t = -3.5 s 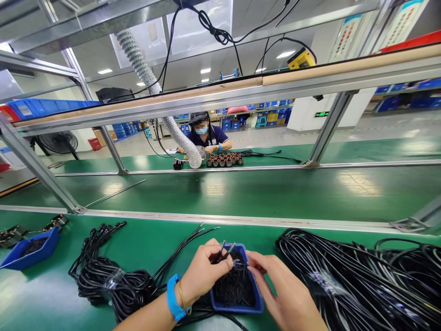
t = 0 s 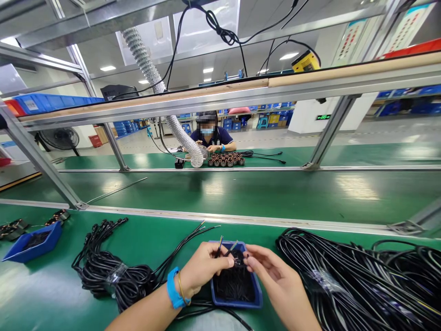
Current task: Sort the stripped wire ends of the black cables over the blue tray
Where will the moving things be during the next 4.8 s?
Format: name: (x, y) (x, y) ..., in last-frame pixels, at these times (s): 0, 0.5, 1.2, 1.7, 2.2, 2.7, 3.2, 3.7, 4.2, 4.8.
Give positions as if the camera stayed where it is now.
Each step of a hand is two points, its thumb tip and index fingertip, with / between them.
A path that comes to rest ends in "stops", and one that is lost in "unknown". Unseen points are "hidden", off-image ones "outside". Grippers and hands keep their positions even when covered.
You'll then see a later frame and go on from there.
left hand: (236, 261)/(230, 262) (237, 265)/(232, 265) (234, 274)/(227, 261) (238, 261)/(234, 257) (233, 256)/(228, 260) (235, 258)/(229, 261) (235, 255)/(232, 261) (235, 261)/(232, 265) (238, 264)/(234, 266) (241, 266)/(235, 267)
right hand: (248, 259)/(244, 248) (243, 261)/(242, 256) (234, 265)/(233, 265) (235, 268)/(231, 266) (234, 257)/(230, 260) (245, 254)/(241, 252) (246, 259)/(236, 247) (248, 258)/(240, 254) (246, 260)/(239, 258) (244, 262)/(237, 249)

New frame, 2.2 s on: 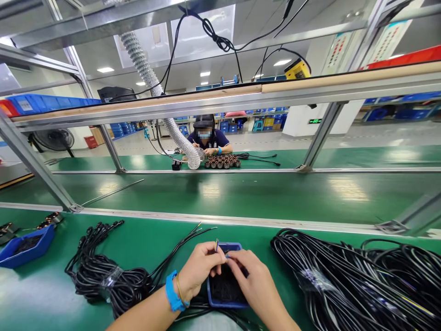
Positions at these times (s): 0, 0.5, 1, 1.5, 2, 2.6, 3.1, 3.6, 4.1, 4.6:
left hand: (229, 257)/(224, 261) (230, 259)/(225, 262) (231, 256)/(227, 261) (231, 262)/(228, 266) (234, 265)/(230, 267) (237, 266)/(231, 268) (239, 272)/(229, 273) (237, 268)/(227, 268) (237, 270)/(229, 270) (230, 275)/(223, 260)
right hand: (230, 258)/(226, 261) (240, 255)/(236, 253) (241, 260)/(232, 248) (244, 259)/(235, 255) (241, 261)/(235, 259) (240, 263)/(233, 250) (239, 262)/(231, 253) (236, 266)/(227, 253) (240, 259)/(234, 250) (230, 263)/(225, 259)

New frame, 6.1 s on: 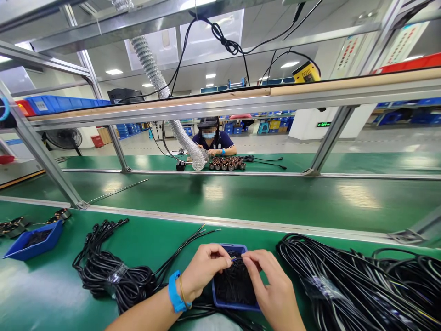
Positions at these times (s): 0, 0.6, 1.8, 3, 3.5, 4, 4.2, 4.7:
bunch of black cables with stripped ends: (232, 259) (233, 261) (235, 262) (231, 267) (189, 295) (189, 295) (189, 295) hidden
bunch of black cables with stripped ends: (196, 235) (196, 235) (196, 235) (196, 235) (191, 238) (196, 233) (203, 245) (229, 252)
left hand: (231, 263)/(230, 265) (235, 262)/(232, 265) (236, 263)/(235, 266) (232, 276)/(226, 265) (188, 258)/(184, 244) (200, 228)/(203, 237) (208, 244)/(207, 243) (240, 264)/(236, 260)
right hand: (247, 260)/(242, 261) (244, 263)/(237, 261) (245, 263)/(238, 255) (236, 268)/(234, 269) (242, 291)/(234, 291) unknown

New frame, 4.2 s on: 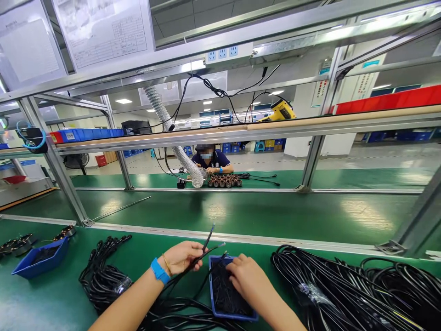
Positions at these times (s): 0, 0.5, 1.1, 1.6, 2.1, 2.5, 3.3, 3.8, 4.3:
bunch of black cables with stripped ends: (203, 255) (226, 261) (228, 264) (227, 262) (226, 263) (225, 263) (227, 268) (226, 263) (219, 257)
left hand: (206, 253)/(206, 253) (234, 269)/(232, 268) (234, 275)/(231, 277) (234, 274)/(230, 277) (236, 274)/(230, 278) (234, 274)/(230, 277) (235, 282)/(233, 283) (233, 282)/(231, 278) (228, 262)/(228, 265)
right hand: (235, 278)/(228, 275) (232, 270)/(228, 276) (245, 269)/(241, 270) (244, 267)/(239, 265) (243, 269)/(239, 268) (247, 268)/(237, 257) (249, 277)/(240, 275) (241, 278)/(235, 267) (239, 280)/(236, 290)

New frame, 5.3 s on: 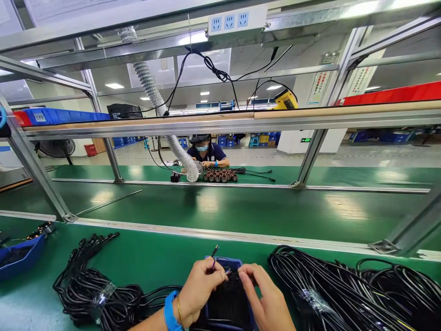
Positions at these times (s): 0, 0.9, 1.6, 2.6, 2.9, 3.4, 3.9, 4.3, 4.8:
bunch of black cables with stripped ends: (216, 266) (217, 269) (220, 272) (221, 273) (218, 274) (220, 273) (208, 269) (222, 272) (221, 278)
left hand: (226, 274)/(224, 281) (232, 277)/(225, 285) (233, 283)/(228, 290) (233, 285)/(230, 291) (231, 285)/(228, 290) (227, 285)/(225, 281) (243, 322)/(229, 303) (232, 286)/(225, 281) (228, 285)/(226, 286)
right hand: (242, 273)/(238, 278) (243, 277)/(238, 273) (241, 279)/(238, 277) (238, 280)/(234, 278) (244, 278)/(240, 282) (235, 282)/(230, 281) (241, 276)/(236, 274) (230, 282)/(227, 287) (241, 279)/(242, 275)

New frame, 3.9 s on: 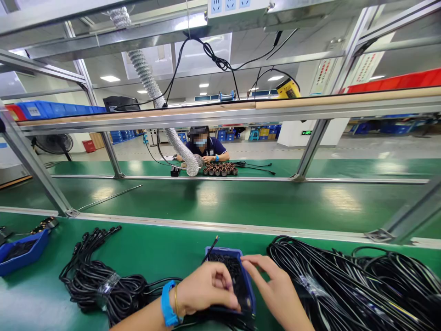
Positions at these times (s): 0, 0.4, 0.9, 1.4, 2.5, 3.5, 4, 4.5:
bunch of black cables with stripped ends: (209, 259) (223, 262) (222, 268) (225, 268) (224, 263) (223, 267) (224, 269) (221, 272)
left hand: (243, 307)/(230, 291) (233, 274)/(226, 271) (229, 274)/(226, 275) (234, 274)/(228, 276) (232, 267)/(226, 264) (228, 272)/(224, 274) (230, 276)/(226, 278) (234, 282)/(227, 285)
right hand: (241, 266)/(236, 264) (230, 271)/(227, 276) (241, 268)/(242, 264) (238, 269)/(236, 266) (240, 271)/(230, 256) (233, 270)/(228, 272) (240, 268)/(233, 264) (243, 273)/(232, 270)

